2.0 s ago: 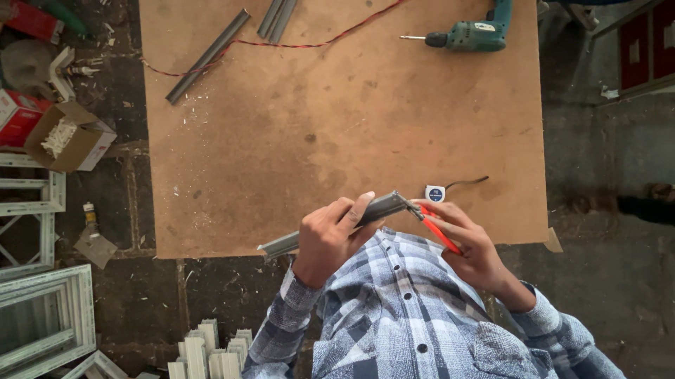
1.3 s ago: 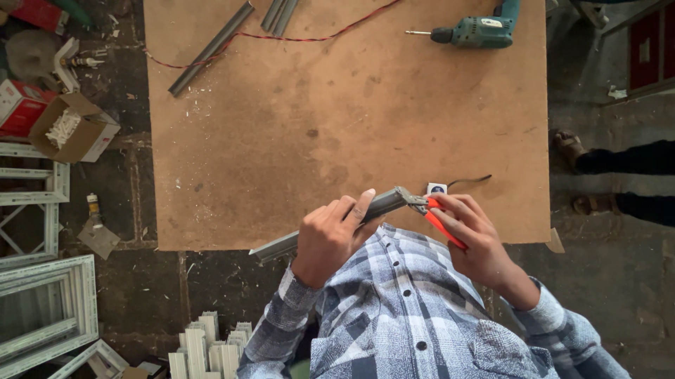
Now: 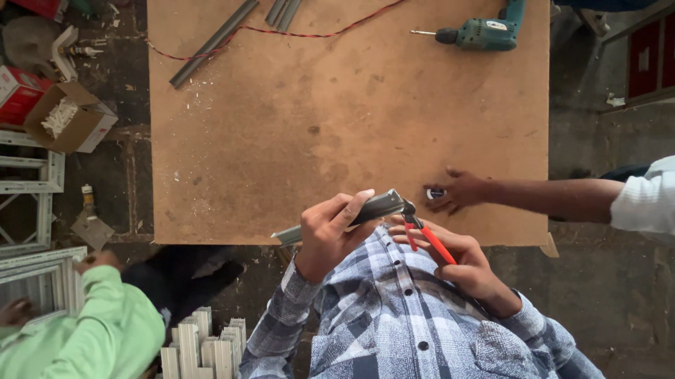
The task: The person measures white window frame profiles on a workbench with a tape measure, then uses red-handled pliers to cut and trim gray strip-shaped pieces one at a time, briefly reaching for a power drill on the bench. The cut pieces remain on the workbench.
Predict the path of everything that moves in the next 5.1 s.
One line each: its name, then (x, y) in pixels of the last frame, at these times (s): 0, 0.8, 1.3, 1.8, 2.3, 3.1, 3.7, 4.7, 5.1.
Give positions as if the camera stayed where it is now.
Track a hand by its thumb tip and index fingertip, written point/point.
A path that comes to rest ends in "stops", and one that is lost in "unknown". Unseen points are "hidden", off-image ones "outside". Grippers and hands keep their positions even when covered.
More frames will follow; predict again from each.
gray channel strip: (337, 219) (328, 224) (336, 222) (347, 211) (374, 214) (333, 223) (336, 239) (348, 207) (351, 210)
red-handled pliers: (420, 231) (421, 231) (419, 232) (413, 220) (416, 199) (414, 194) (403, 192) (410, 198) (415, 207)
left hand: (379, 219)/(372, 189) (372, 224)/(367, 193) (374, 226)/(367, 195) (369, 215)/(367, 193) (400, 218)/(387, 206) (355, 185)/(361, 186) (358, 184)/(369, 203) (364, 194)/(361, 214) (364, 203)/(359, 223)
right hand: (442, 274)/(407, 233) (442, 264)/(410, 234) (427, 256)/(410, 241) (435, 272)/(404, 244) (422, 248)/(405, 229) (429, 248)/(398, 212) (422, 226)/(401, 192) (446, 221)/(422, 203) (451, 229)/(412, 215)

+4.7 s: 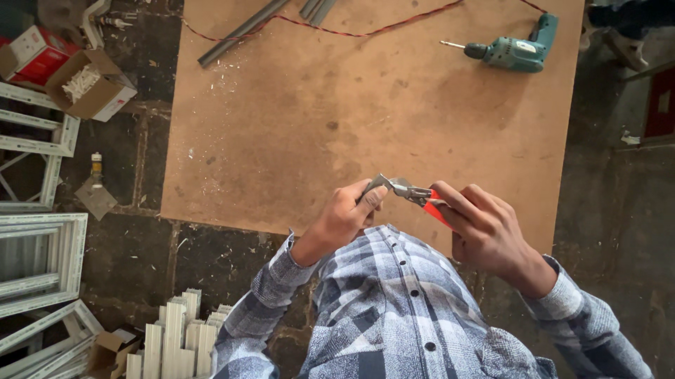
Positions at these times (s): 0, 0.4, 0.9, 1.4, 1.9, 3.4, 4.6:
gray channel strip: (364, 200) (366, 204) (371, 205) (377, 207) (376, 208) (368, 204) (368, 211)
red-handled pliers: (427, 199) (428, 210) (427, 215) (429, 213) (425, 214) (412, 206) (413, 212)
left hand: (382, 189)/(376, 209) (380, 199)/(372, 218) (387, 202)/(379, 220) (392, 205)/(382, 220) (391, 206)/(385, 220) (381, 201)/(376, 219) (380, 209)/(375, 223)
right hand: (461, 226)/(439, 205) (462, 237)/(425, 217) (452, 247)/(423, 216) (456, 240)/(430, 214) (452, 245)/(426, 215) (436, 226)/(423, 216) (433, 233)/(417, 210)

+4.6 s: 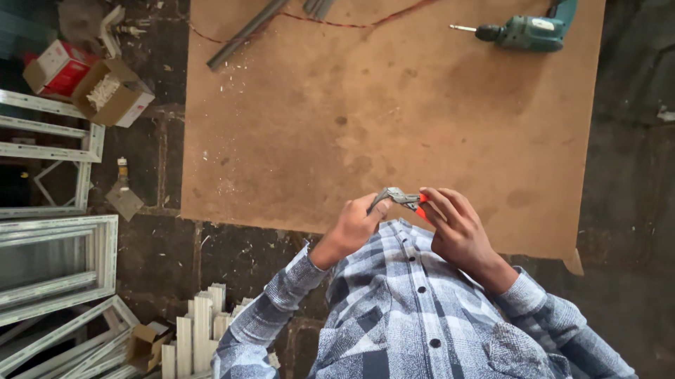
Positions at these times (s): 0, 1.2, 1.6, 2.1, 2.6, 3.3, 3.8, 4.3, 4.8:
gray channel strip: (374, 203) (379, 205) (377, 205) (376, 210) (375, 208) (373, 210) (371, 210) (370, 202) (337, 194)
red-handled pliers: (420, 203) (424, 208) (419, 207) (420, 214) (421, 214) (418, 217) (419, 214) (427, 210) (434, 219)
left hand: (387, 201)/(382, 215) (394, 204)/(389, 210) (388, 203)/(385, 208) (390, 208)/(387, 217) (390, 205)/(388, 207) (387, 208)/(381, 221) (384, 209)/(379, 223) (369, 187)/(385, 199) (399, 203)/(387, 172)
right hand: (441, 223)/(423, 201) (447, 227)/(429, 211) (440, 231)/(423, 206) (437, 235)/(426, 220) (432, 233)/(424, 219) (429, 236)/(424, 224) (439, 230)/(427, 218) (455, 258)/(416, 219) (441, 250)/(431, 239)

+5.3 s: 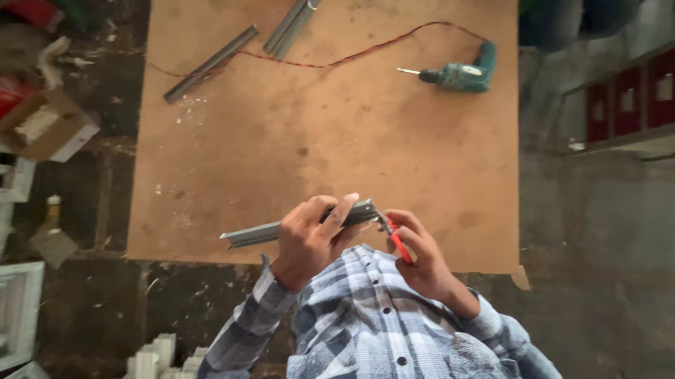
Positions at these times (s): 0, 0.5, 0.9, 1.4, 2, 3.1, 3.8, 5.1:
gray channel strip: (301, 226) (298, 230) (301, 239) (309, 238) (323, 233) (302, 229) (303, 294) (376, 203)
red-handled pliers: (392, 235) (394, 238) (394, 235) (397, 228) (398, 219) (386, 238) (428, 302) (420, 207)
left hand: (364, 225)/(355, 195) (364, 225)/(356, 195) (367, 224)/(355, 196) (373, 221)/(357, 193) (378, 207)/(360, 183) (356, 216)/(339, 192) (369, 288)/(351, 258) (402, 205)/(385, 198)
right hand: (405, 260)/(390, 244) (405, 260)/(390, 246) (399, 246)/(397, 244) (400, 236)/(399, 238) (401, 228)/(402, 232) (411, 281)/(379, 253) (433, 303)/(433, 309) (414, 254)/(409, 238)

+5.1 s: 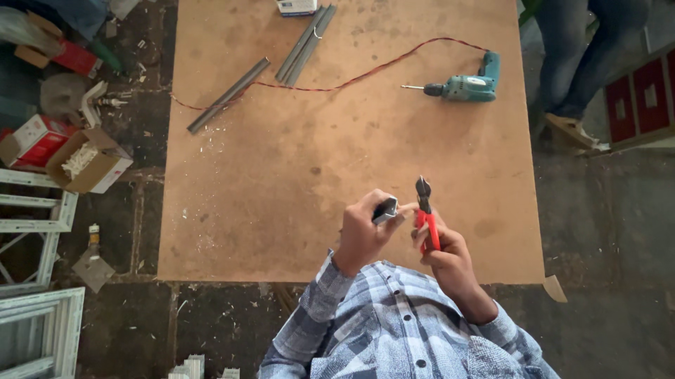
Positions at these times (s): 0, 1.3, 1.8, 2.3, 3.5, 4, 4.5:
gray channel strip: (382, 213) (349, 212) (318, 219) (314, 225) (317, 241) (321, 247) (356, 240)
red-handled pliers: (426, 215) (426, 206) (405, 250) (405, 248) (407, 245) (413, 242) (405, 242)
left hand: (406, 213)/(390, 208) (376, 218)/(363, 206) (387, 233)/(358, 196) (384, 230)/(356, 197) (382, 226)/(354, 201) (388, 229)/(361, 207) (366, 230)/(362, 221)
right hand: (424, 261)/(417, 246) (426, 262)/(411, 241) (419, 288)/(388, 246) (413, 282)/(385, 245) (416, 269)/(412, 254) (421, 264)/(407, 242) (422, 250)/(422, 235)

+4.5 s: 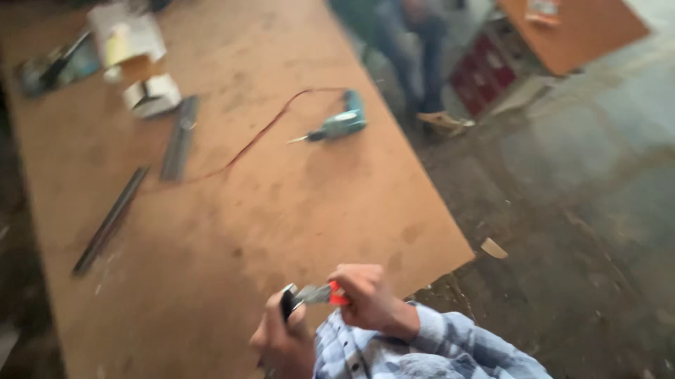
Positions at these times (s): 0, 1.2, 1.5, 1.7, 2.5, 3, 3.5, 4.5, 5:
gray channel strip: (283, 314) outside outside outside (273, 378) (286, 345) (319, 327) (261, 362) (245, 361)
red-handled pliers: (327, 294) (357, 260) (371, 290) (377, 295) (373, 296) (377, 267) (368, 189) (315, 185) (313, 249)
teal power drill: (344, 124) (344, 124) (344, 124) (344, 124) (344, 124) (344, 124) (344, 124) (325, 160) (313, 208)
left hand: (287, 300)/(283, 291) outside (305, 337)/(295, 342) (305, 353)/(299, 350) (311, 324)/(301, 329) (344, 297)/(331, 295) (348, 309)/(330, 305) (302, 317)/(293, 319) (284, 312)/(276, 313)
right hand: (346, 292)/(338, 280) (352, 264)/(340, 265) (345, 281)/(356, 296) (353, 283)/(354, 299) (338, 279)/(348, 303) (359, 229)/(351, 263) (330, 151)/(337, 178) (308, 183)/(298, 175) (298, 255)/(303, 243)

